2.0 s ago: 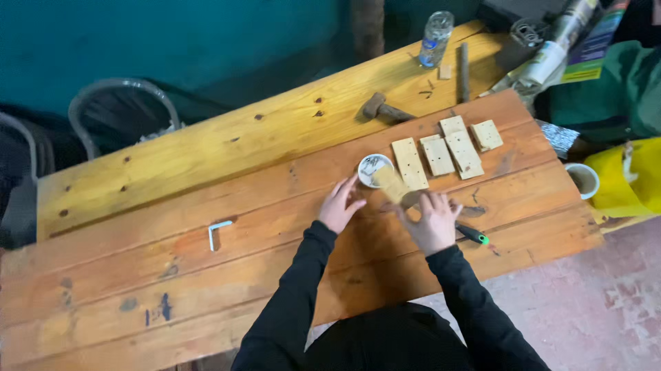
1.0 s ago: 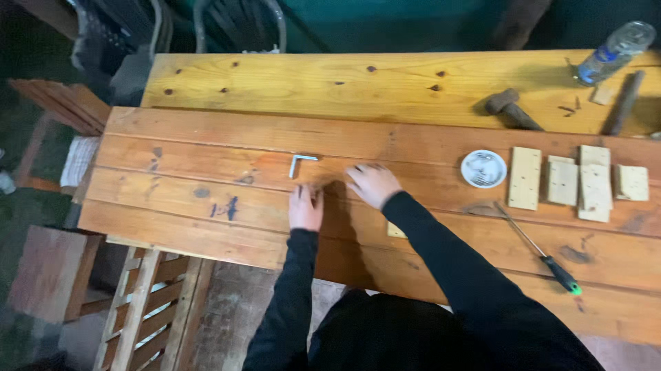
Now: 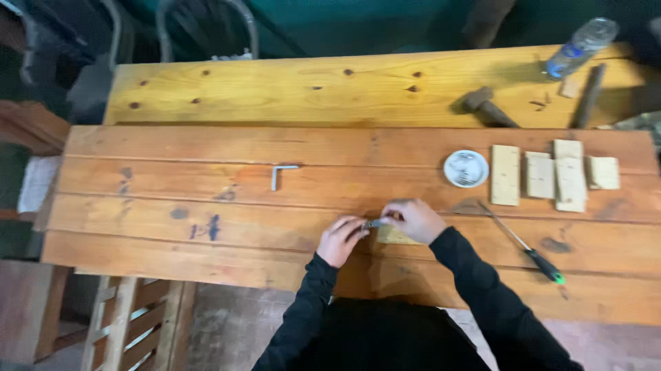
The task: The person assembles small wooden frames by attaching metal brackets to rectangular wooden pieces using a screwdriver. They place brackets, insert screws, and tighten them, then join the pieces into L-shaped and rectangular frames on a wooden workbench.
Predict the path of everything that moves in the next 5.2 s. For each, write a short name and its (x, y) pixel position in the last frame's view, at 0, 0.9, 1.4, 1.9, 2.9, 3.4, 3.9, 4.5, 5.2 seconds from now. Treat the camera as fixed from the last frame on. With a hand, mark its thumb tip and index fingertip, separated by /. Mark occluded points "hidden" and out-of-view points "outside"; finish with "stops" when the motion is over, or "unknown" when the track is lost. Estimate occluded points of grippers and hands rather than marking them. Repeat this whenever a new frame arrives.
short drilled wooden block: (396, 235) (406, 218) (418, 222) (415, 220) (410, 219) stops
metal L-bracket: (372, 224) (382, 208) (400, 203) stops
left hand: (364, 231)/(366, 222) (386, 218)/(380, 214) (394, 210)/(388, 197) (397, 212)/(392, 196) (401, 214)/(393, 197) (403, 214)/(399, 200) (403, 212)/(399, 200) (400, 213)/(399, 200) (402, 218)/(402, 210)
right hand: (382, 220)/(384, 216) (396, 216)/(398, 211) (405, 212)/(407, 202) (404, 214)/(405, 204) (410, 211)/(405, 204) (424, 200)/(424, 195) (468, 170)/(469, 169) (418, 217)/(414, 216) (407, 215)/(407, 212)

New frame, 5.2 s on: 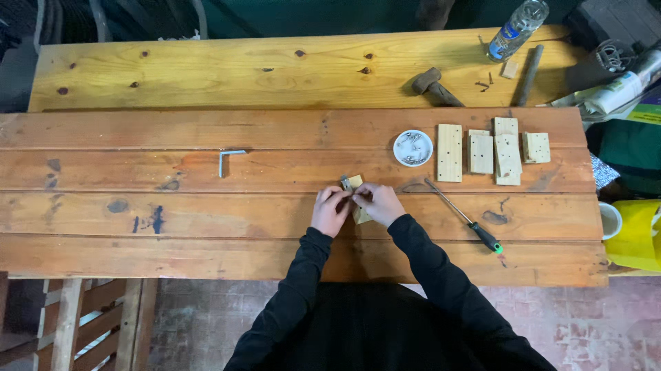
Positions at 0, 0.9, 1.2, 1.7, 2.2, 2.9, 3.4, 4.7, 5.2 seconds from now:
screwdriver with black and green handle: (466, 218) (459, 220) (400, 200) (379, 197) (375, 198) (375, 198) (373, 196) hidden (348, 194)
right hand: (354, 199)/(355, 195) (470, 236)/(481, 223) (394, 200)/(404, 193) (380, 197)/(388, 192) (374, 197)/(384, 193) (372, 198)/(384, 192) (370, 195)/(385, 189) (340, 197)/(359, 190) (365, 190)/(366, 197)

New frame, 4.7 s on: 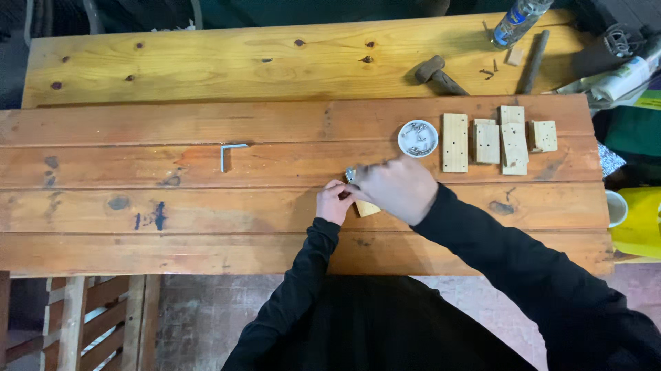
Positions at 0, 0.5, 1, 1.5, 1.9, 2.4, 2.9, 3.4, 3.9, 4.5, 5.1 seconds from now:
right hand: (350, 188)/(370, 182) (376, 181)/(377, 188) (365, 184)/(371, 196) (361, 192)/(368, 200) (369, 182)/(370, 197) (377, 180)/(373, 194) (388, 180)/(389, 194) (387, 186)/(386, 196) (385, 182)/(389, 193) (370, 181)/(379, 199) (357, 181)/(365, 195)

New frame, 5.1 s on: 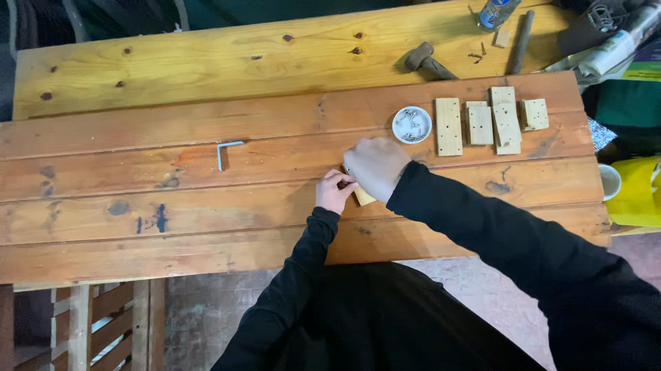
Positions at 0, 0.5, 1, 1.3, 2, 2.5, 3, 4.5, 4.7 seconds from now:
short drilled wooden block: (364, 194) (364, 194) (364, 194) (364, 194) (364, 194) (373, 181) (371, 180) (365, 185) (365, 185)
left hand: (357, 186)/(352, 182) (352, 184)/(349, 181) (358, 186)/(353, 182) (353, 184)/(350, 182) (361, 185)/(358, 182) (370, 192)/(344, 151) (372, 192)/(349, 152) (348, 176)/(348, 167) (353, 174)/(350, 167)
right hand: (355, 167)/(364, 180) (364, 169)/(371, 187) (361, 167)/(369, 179) (353, 175)/(358, 172) (423, 198)/(433, 191) (425, 127)/(423, 121) (418, 127)/(416, 123) (354, 169)/(356, 165) (352, 170)/(355, 167)

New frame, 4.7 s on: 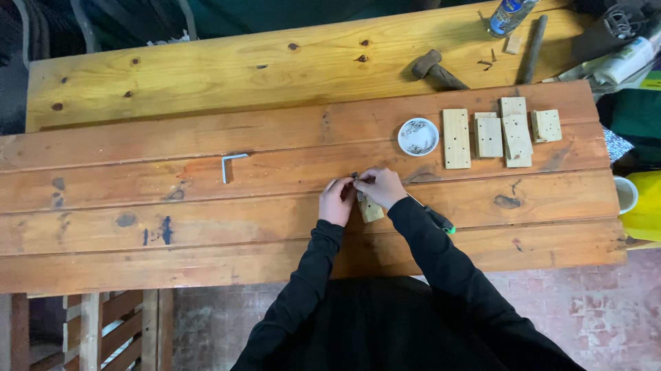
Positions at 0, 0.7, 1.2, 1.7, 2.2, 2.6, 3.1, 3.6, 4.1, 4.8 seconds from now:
screwdriver with black and green handle: (432, 214) (433, 204) (390, 184) (378, 181) (360, 180) (354, 177) (361, 177) (368, 170) (364, 173) (357, 177)
right hand: (356, 184)/(359, 181) (444, 224)/(455, 203) (388, 181)/(399, 172) (377, 178)/(392, 167) (365, 175)/(367, 170) (352, 178)/(357, 156) (354, 161)/(387, 162) (365, 176)/(375, 155) (341, 174)/(367, 173) (374, 163)/(379, 176)

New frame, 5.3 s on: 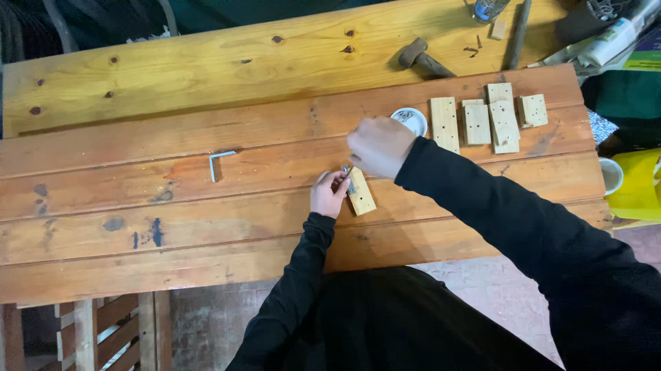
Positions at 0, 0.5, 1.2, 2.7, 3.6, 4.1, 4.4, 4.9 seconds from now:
short drilled wooden block: (359, 192) (367, 199) (383, 214) (375, 221) (319, 186) (315, 173) (315, 169) (316, 168)
metal L-bracket: (349, 181) (357, 186) (384, 207) (380, 209) (334, 175) stops
screwdriver with black and green handle: (350, 169) (461, 184) (434, 190) stops
long drilled wooden block: (444, 124) (444, 124) (444, 124) (444, 124) (342, 184) (342, 197) (344, 204) (343, 205)
left hand: (349, 180)/(345, 175) (360, 185)/(356, 181) (389, 208)/(390, 205) (368, 242)/(352, 206) (334, 196)/(314, 173) (328, 200)/(310, 193) (327, 186)/(313, 185) (330, 183)/(308, 175)
right hand: (354, 160)/(367, 153) (466, 191)/(471, 181) (444, 173)/(462, 161) (395, 212)/(397, 205) (348, 176)/(350, 166) (345, 182)/(351, 181) (341, 184)/(344, 181) (345, 185)/(344, 182)

